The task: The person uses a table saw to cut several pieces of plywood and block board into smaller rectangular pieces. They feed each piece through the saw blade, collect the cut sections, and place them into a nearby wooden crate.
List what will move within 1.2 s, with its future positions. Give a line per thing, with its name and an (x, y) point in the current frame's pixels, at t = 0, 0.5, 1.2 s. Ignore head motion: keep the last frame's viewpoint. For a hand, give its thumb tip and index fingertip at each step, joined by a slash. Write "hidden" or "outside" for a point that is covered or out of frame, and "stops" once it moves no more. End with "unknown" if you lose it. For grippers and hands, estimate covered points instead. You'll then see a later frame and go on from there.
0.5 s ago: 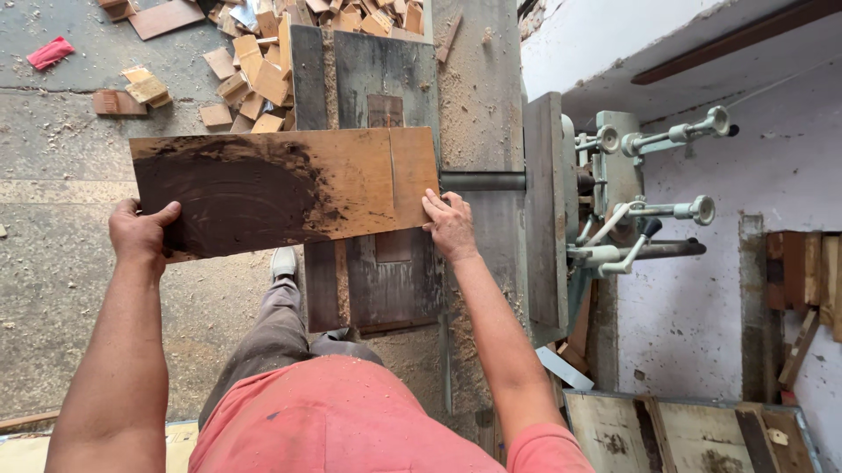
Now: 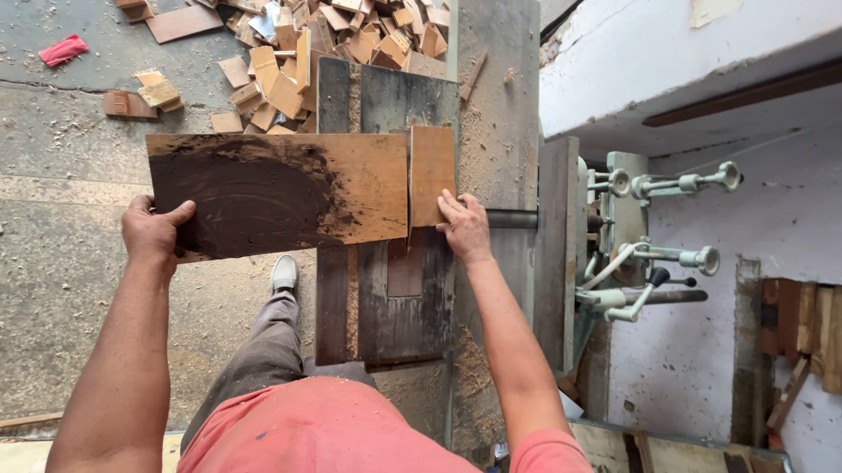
large plywood board with dark stain: (280, 194) (229, 243) (240, 289)
small tan plywood piece: (433, 176) (434, 93) (424, 98)
left hand: (195, 197)/(176, 193) (127, 248)/(112, 242) (142, 299)/(123, 288)
right hand: (439, 228)/(441, 197) (486, 123)/(484, 101) (406, 108)/(443, 76)

